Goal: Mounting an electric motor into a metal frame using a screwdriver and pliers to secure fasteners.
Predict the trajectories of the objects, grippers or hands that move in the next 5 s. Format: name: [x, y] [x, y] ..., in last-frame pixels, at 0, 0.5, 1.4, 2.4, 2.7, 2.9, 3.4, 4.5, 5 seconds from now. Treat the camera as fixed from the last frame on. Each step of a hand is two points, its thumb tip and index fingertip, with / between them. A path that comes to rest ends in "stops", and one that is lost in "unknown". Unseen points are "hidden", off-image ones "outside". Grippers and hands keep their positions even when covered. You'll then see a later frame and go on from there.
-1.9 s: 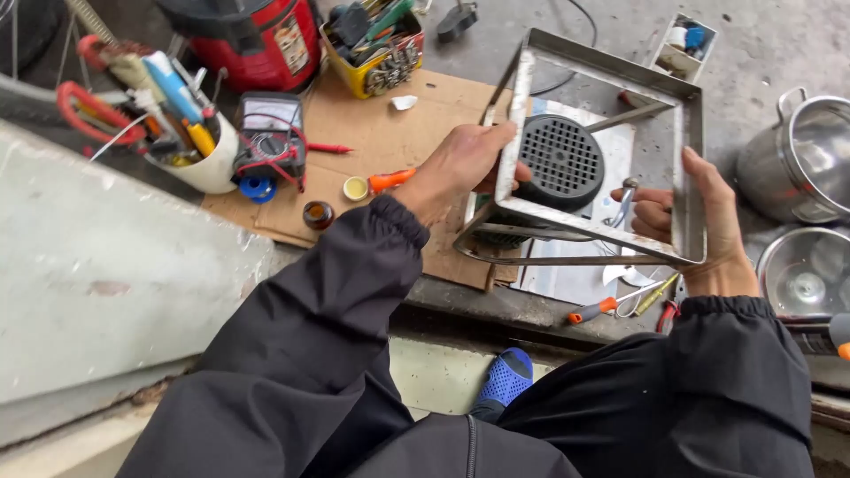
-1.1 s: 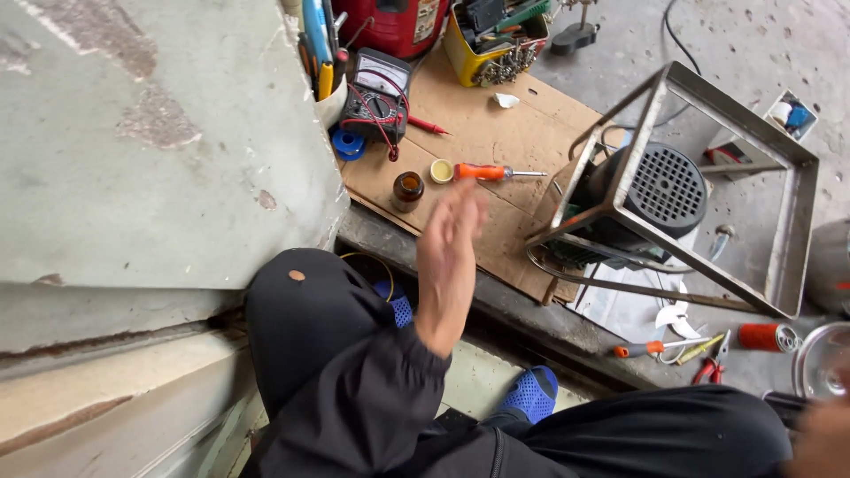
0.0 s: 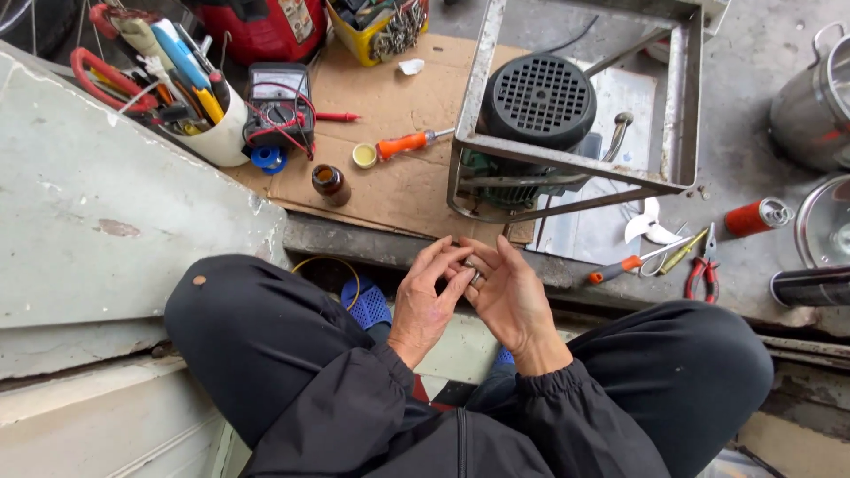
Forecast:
small brown glass bottle: [331, 185] [331, 185] [331, 185] [331, 185] [331, 185] [331, 185] [327, 177] [315, 71] [402, 153]
metal bolt with washer: [475, 278] [466, 275] [446, 251] hidden hidden hidden hidden [823, 236] hidden
left hand: [472, 272]/[471, 247] [458, 264]/[456, 245] [450, 259]/[444, 232] [309, 203]/[299, 156] [294, 208]/[286, 184] [337, 205]/[307, 192] [353, 180]/[322, 158] [360, 90]/[328, 50] [431, 203]/[418, 126]
right hand: [505, 233]/[462, 237] [493, 237]/[459, 241] [457, 252]/[449, 249] [398, 205]/[393, 211] [379, 169]/[383, 172] [384, 164]/[386, 170] [375, 187]/[380, 185] [844, 237]/outside [662, 273]/[648, 278]

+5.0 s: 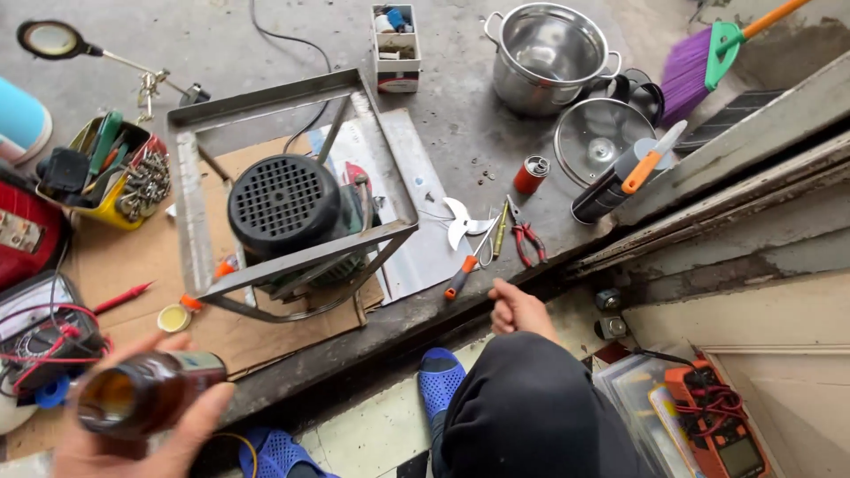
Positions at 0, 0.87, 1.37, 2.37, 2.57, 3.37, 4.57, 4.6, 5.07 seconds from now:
small brown glass bottle: [149, 390] [374, 357] [10, 457] [53, 453] [54, 461] outside [100, 473] [97, 475] outside
orange-handled knife: [653, 157] [691, 186] [408, 328] [173, 370] [177, 369] [203, 381] [272, 424] [274, 422] [281, 424]
left hand: [220, 410]/[158, 345] [410, 377]/[381, 328] [93, 450]/outside [125, 452]/[8, 420] [121, 461]/[10, 422] outside/[76, 467] [144, 449]/[43, 442] [143, 447]/[39, 446] [117, 446]/[0, 467]
right hand: [502, 285]/[496, 295] [667, 205]/[655, 211] [478, 267]/[463, 284] [206, 315]/[216, 317] [209, 316]/[225, 309] [239, 311]/[246, 299] [363, 394]/[367, 376] [368, 392]/[371, 375] [379, 370]/[364, 386]

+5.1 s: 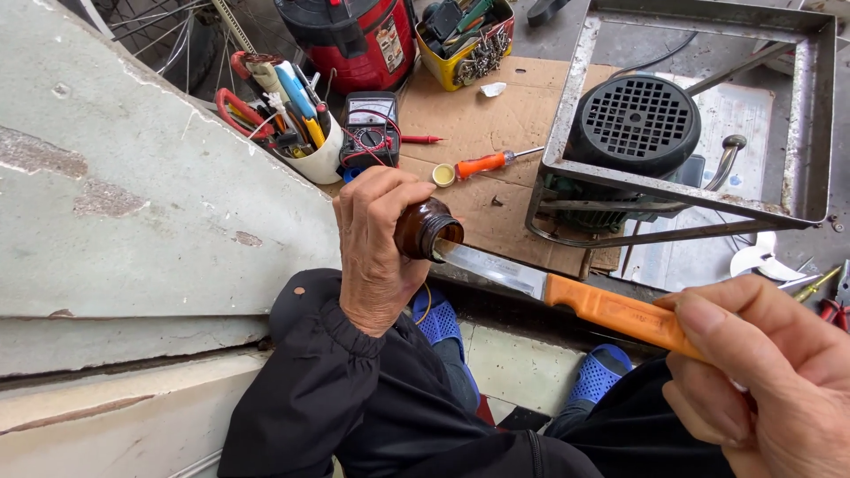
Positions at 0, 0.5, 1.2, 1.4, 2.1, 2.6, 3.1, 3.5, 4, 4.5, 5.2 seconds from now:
small brown glass bottle: [426, 230] [425, 224] [442, 223] [440, 220] [443, 217] [443, 217] [435, 209] [377, 169] [393, 196] [394, 189] [394, 189]
orange-handled knife: [558, 291] [553, 291] [551, 279] [556, 280] [554, 270] [562, 270] [604, 264] [574, 213] [520, 209] [493, 118] [450, 134]
left hand: [442, 227]/[426, 188] [447, 225]/[423, 181] [461, 248]/[446, 176] [464, 243]/[442, 172] [453, 247]/[444, 174] [440, 244]/[446, 174] [453, 233]/[435, 170] [409, 188]/[375, 146] [413, 204]/[386, 185] [298, 154]/[302, 115] [404, 135]/[405, 119]
right hand: [702, 307]/[664, 311] [681, 329]/[625, 309] [668, 322]/[631, 300] [681, 319]/[642, 297] [671, 309]/[633, 296] [685, 296]/[641, 285] [744, 303]/[682, 283] [671, 273]/[624, 249] [571, 271]/[546, 244] [543, 181]/[510, 163] [503, 186]/[486, 167]

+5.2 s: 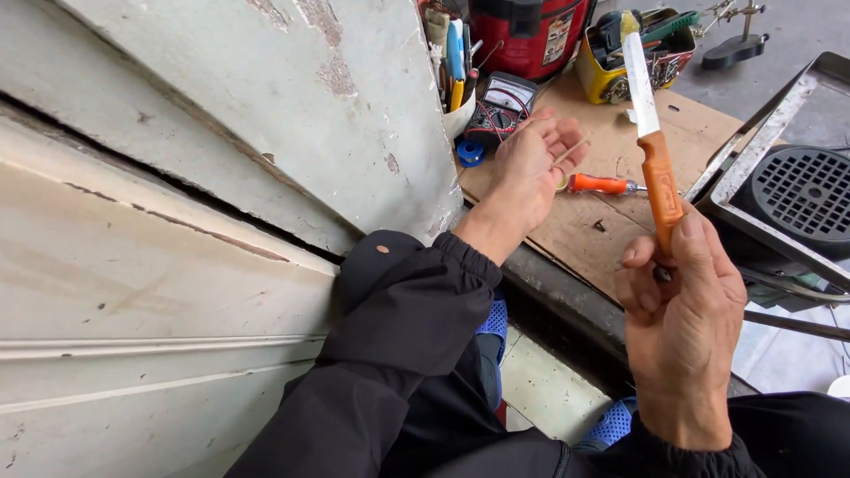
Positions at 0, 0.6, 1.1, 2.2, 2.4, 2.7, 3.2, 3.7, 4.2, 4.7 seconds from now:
orange-handled knife: [652, 143] [588, 158] [528, 178] [522, 253] [524, 257] [531, 268] [525, 260] [535, 260] [534, 286] [528, 311]
metal bolt with washer: hidden hidden hidden [558, 280] [561, 280] [563, 283] [565, 286] [577, 284] [611, 290] [601, 262]
left hand: [546, 125]/[549, 110] [584, 165]/[612, 179] [537, 195]/[544, 190] [546, 273]/[549, 274] [555, 274]/[553, 270] [552, 276]/[553, 285] [556, 280]/[557, 278] [571, 288]/[568, 277] [540, 301]/[552, 310] [530, 324]/[542, 338]
right hand: [695, 219]/[665, 192] [618, 205]/[601, 196] [548, 307]/[546, 285] [565, 299]/[571, 280] [557, 292]/[572, 278] [556, 293]/[573, 280] [565, 297]/[578, 283] [585, 295]/[592, 284] [612, 306]/[618, 291] [607, 275]/[605, 262]

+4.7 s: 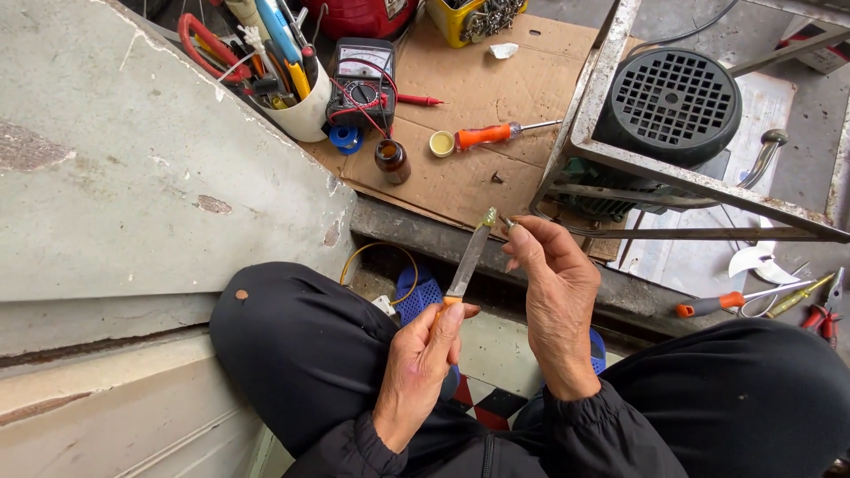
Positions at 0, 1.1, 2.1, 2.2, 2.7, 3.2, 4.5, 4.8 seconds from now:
orange-handled knife: [454, 297] [459, 299] [460, 299] [460, 299] [461, 301] [463, 305] [826, 294] outside
metal bolt with washer: [509, 224] [501, 228] [499, 230] [500, 229] [502, 231] [504, 233] outside outside
left hand: [457, 312]/[478, 318] [456, 308]/[483, 319] [456, 306]/[484, 323] [457, 308]/[485, 323] [456, 307]/[486, 323] [454, 307]/[483, 331] outside outside
right hand: [517, 237]/[513, 223] [501, 250]/[512, 227] [499, 249]/[519, 215] [503, 249]/[525, 215] [513, 238]/[524, 216] [522, 235]/[526, 218] outside outside

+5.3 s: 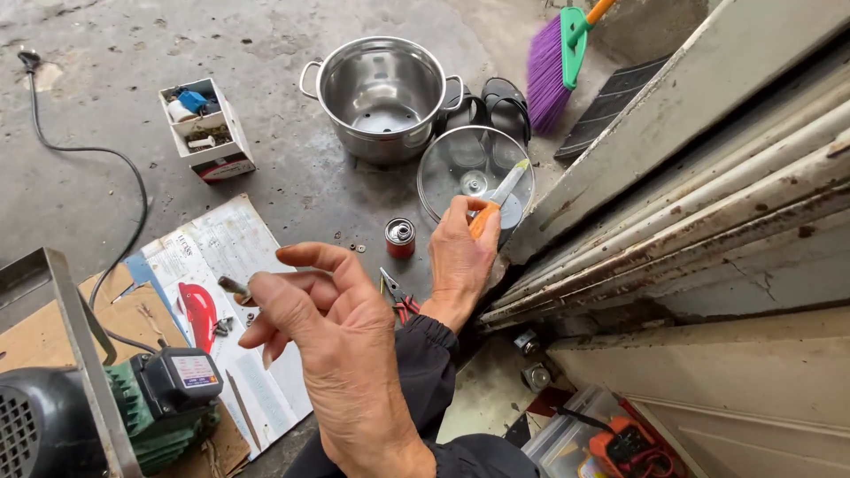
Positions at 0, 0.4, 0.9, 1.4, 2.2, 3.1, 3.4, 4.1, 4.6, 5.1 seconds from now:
orange-handled knife: [493, 206] [494, 208] [513, 205] [511, 210] [511, 210] hidden hidden hidden hidden hidden
metal bolt with washer: [238, 289] [248, 294] [300, 284] [265, 346] outside outside outside outside outside outside
left hand: [492, 218]/[480, 210] [490, 224]/[481, 208] [455, 255]/[442, 230] outside/[261, 442] outside outside outside outside outside outside
right hand: [266, 292]/[278, 258] [277, 295]/[287, 266] [321, 284]/[328, 254] [288, 354]/[280, 329] outside outside outside outside outside outside

